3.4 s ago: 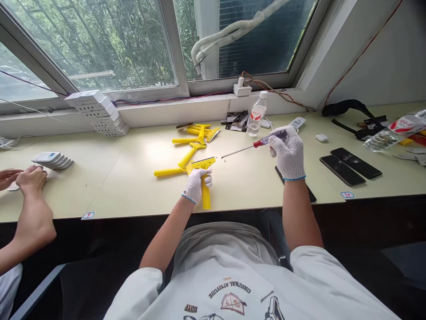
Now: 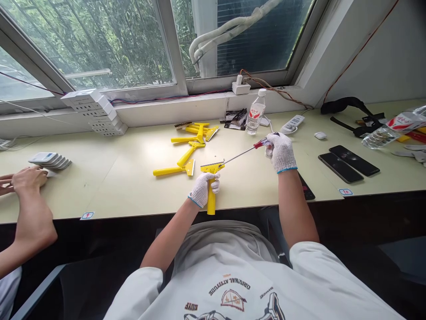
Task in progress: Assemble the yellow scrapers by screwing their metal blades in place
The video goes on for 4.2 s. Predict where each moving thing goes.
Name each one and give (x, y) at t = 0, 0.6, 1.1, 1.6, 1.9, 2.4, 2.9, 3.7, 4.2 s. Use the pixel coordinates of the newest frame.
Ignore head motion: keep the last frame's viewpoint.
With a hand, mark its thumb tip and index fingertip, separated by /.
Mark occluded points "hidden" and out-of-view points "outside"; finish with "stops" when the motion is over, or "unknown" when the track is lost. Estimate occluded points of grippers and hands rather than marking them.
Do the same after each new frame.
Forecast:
screwdriver with red and purple handle: (256, 145) (257, 146) (258, 147) (257, 149) (258, 150) (258, 154) (252, 159) stops
left hand: (217, 177)/(215, 173) (217, 177)/(216, 176) (216, 177)/(215, 174) (215, 176)/(214, 173) (216, 176)/(214, 173) (221, 178)/(218, 174) (224, 182)/(222, 179) stops
right hand: (265, 136)/(272, 140) (271, 139)/(271, 136) (272, 143)/(273, 138) (271, 146)/(272, 140) (272, 146)/(274, 141) (275, 151)/(273, 144) (259, 152)/(264, 151) (262, 151)/(264, 147) (261, 159)/(263, 156)

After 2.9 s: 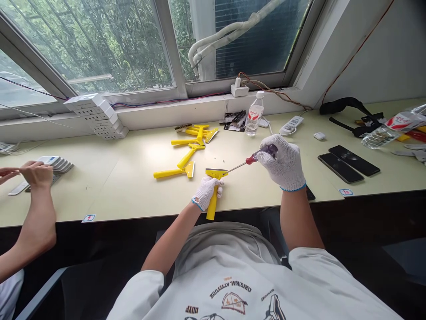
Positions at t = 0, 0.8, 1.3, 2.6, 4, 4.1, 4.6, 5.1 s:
right hand: (258, 154)/(261, 152) (259, 152)/(262, 149) (259, 160)/(261, 158) (254, 152)/(264, 151) (257, 155)/(252, 144) stops

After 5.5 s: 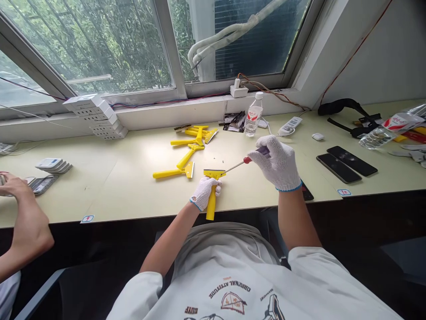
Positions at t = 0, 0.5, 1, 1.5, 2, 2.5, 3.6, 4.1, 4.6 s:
left hand: (221, 184)/(219, 181) (220, 184)/(220, 182) (221, 185)/(219, 182) (220, 185)/(219, 182) (221, 185)/(219, 181) (222, 188)/(223, 181) (205, 166)/(217, 171) (218, 173)/(213, 169) (211, 173)/(211, 172)
right hand: (249, 154)/(256, 149) (252, 154)/(256, 146) (261, 157)/(261, 154) (262, 157)/(262, 154) (252, 159)/(258, 154) (252, 170)/(251, 163) (231, 159)/(234, 157) (226, 164)/(229, 157) (211, 174)/(211, 164)

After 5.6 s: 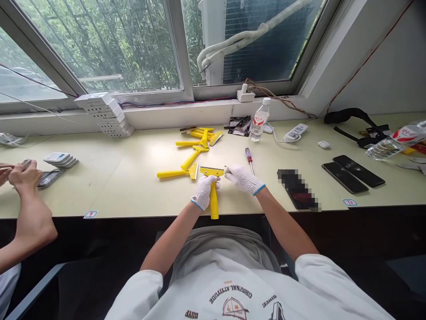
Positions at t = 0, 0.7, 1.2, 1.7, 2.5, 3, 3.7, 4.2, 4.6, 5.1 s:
left hand: (218, 177)/(216, 174) (224, 179)/(223, 180) (226, 180)/(225, 180) (225, 181)/(226, 179) (218, 171)/(214, 173) (215, 172)/(210, 167) (215, 171)/(210, 167) (216, 168)/(213, 174) (216, 170)/(215, 175) (223, 175)/(220, 172)
right hand: (221, 177)/(222, 169) (222, 173)/(222, 173) (226, 175)/(224, 170) (224, 177)/(219, 172) (222, 172)/(224, 164) (223, 174)/(225, 167) (234, 161)/(232, 160) (232, 168)/(227, 168) (223, 173)/(218, 174) (222, 172)/(219, 172)

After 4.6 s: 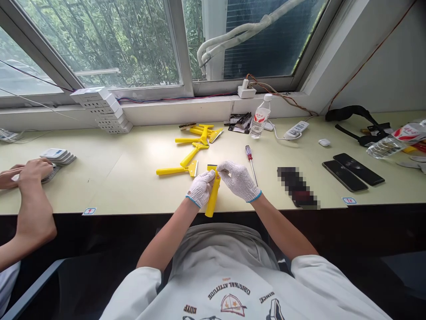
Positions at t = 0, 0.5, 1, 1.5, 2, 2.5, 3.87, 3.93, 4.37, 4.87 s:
screwdriver with red and purple handle: (252, 164) (252, 164) (252, 164) (252, 164) (248, 165) (270, 152) (258, 160) stops
left hand: (216, 168)/(215, 173) (223, 173)/(220, 170) (224, 173)/(220, 174) (228, 177)/(226, 175) (224, 174)/(221, 173) (224, 174)/(217, 177) stops
right hand: (223, 171)/(218, 172) (222, 170)/(220, 170) (222, 170)/(223, 165) (225, 169)/(225, 166) (246, 166)/(244, 162) (273, 137)/(271, 141) (257, 157)/(257, 156) (255, 161)/(255, 157) (263, 157)/(274, 141) unknown

